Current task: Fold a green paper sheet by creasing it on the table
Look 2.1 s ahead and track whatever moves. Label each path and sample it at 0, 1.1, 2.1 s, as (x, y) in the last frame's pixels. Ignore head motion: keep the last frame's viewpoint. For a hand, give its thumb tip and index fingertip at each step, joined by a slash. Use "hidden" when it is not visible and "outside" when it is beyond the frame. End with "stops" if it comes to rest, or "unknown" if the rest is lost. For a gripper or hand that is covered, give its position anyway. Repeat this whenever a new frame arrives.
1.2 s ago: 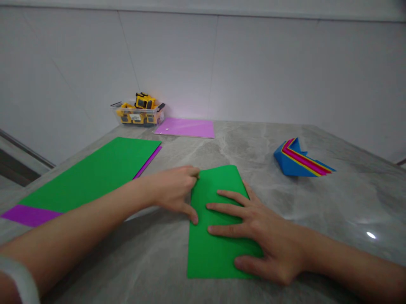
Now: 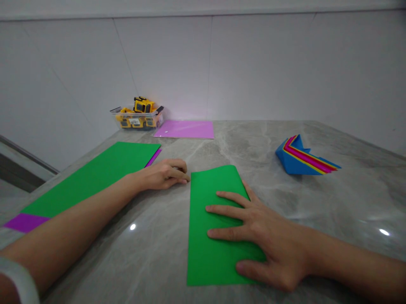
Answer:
left hand: (185, 181)/(191, 183) (193, 209)/(191, 189) (201, 274)/(206, 189)
right hand: (246, 275)/(209, 239) (244, 273)/(207, 237) (238, 277)/(208, 219)

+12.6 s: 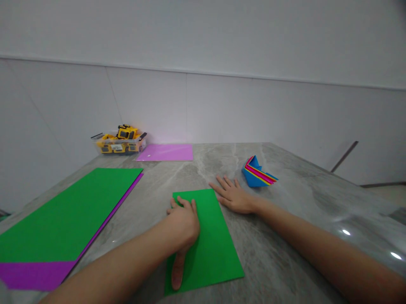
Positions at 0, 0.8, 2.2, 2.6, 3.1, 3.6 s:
folded green paper sheet: (202, 236) (212, 243) (161, 253) (209, 269) (205, 280) (201, 277)
left hand: (192, 269)/(193, 203) (206, 247)/(199, 200) (150, 196)/(145, 201) (182, 210)/(171, 232) (193, 220)/(179, 241) (187, 216)/(176, 237)
right hand: (217, 199)/(211, 185) (209, 210)/(220, 207) (216, 224)/(226, 231) (203, 219)/(199, 222) (195, 229)/(197, 235) (197, 229)/(198, 235)

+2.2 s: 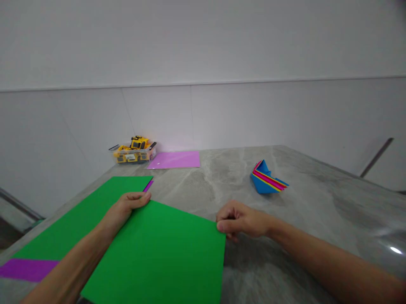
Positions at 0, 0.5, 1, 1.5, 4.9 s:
folded green paper sheet: (166, 258) (213, 278) (209, 288) (205, 285) (192, 189)
left hand: (156, 202)/(153, 207) (186, 216)/(177, 238) (197, 227)/(184, 247) (191, 222)/(182, 244) (200, 206)/(200, 233)
right hand: (219, 231)/(232, 239) (206, 226)/(204, 228) (199, 236)/(202, 242) (201, 236)/(203, 242) (199, 222)/(199, 232)

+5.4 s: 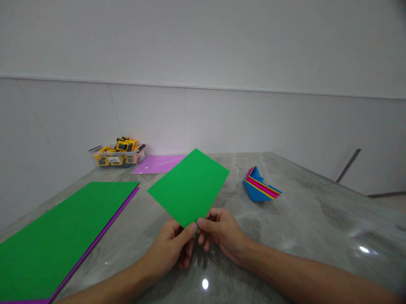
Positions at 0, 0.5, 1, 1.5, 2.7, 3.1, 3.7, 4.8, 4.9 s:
folded green paper sheet: (190, 188) (194, 193) (190, 190) (189, 189) (194, 186) (186, 192) (178, 199) (183, 195) (184, 195)
left hand: (200, 224)/(197, 246) (199, 234)/(192, 256) (200, 229)/(196, 252) (201, 227)/(200, 247) (202, 228)/(202, 241) (201, 231)/(204, 244) (197, 232)/(200, 247) (201, 234)/(205, 252) (201, 233)/(204, 251)
right hand: (196, 222)/(197, 227) (197, 230)/(201, 242) (203, 215)/(207, 224) (200, 218)/(204, 226) (200, 219)/(206, 231) (207, 200)/(216, 208) (209, 201)/(215, 204) (218, 190)/(225, 194) (220, 187)/(228, 191)

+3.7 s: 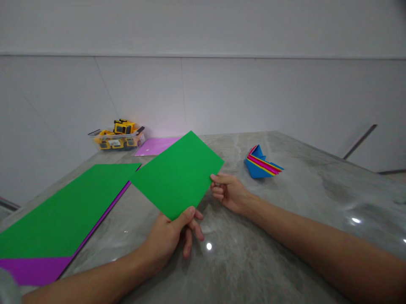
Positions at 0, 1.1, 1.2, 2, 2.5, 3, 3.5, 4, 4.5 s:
folded green paper sheet: (178, 177) (183, 173) (184, 174) (184, 167) (186, 167) (184, 171) (184, 170) (183, 170) (176, 169)
left hand: (196, 206)/(200, 218) (201, 207)/(205, 222) (200, 206)/(204, 221) (201, 203)/(205, 220) (201, 204)/(204, 220) (199, 205)/(202, 221) (198, 203)/(201, 218) (196, 204)/(201, 218) (194, 198)/(199, 212)
right hand: (209, 179)/(215, 181) (218, 168)/(226, 172) (221, 165)/(228, 169) (202, 203)/(211, 210) (209, 187)/(219, 191) (220, 171)/(228, 175) (225, 165)/(233, 167) (223, 166)/(230, 167) (214, 181)/(213, 181)

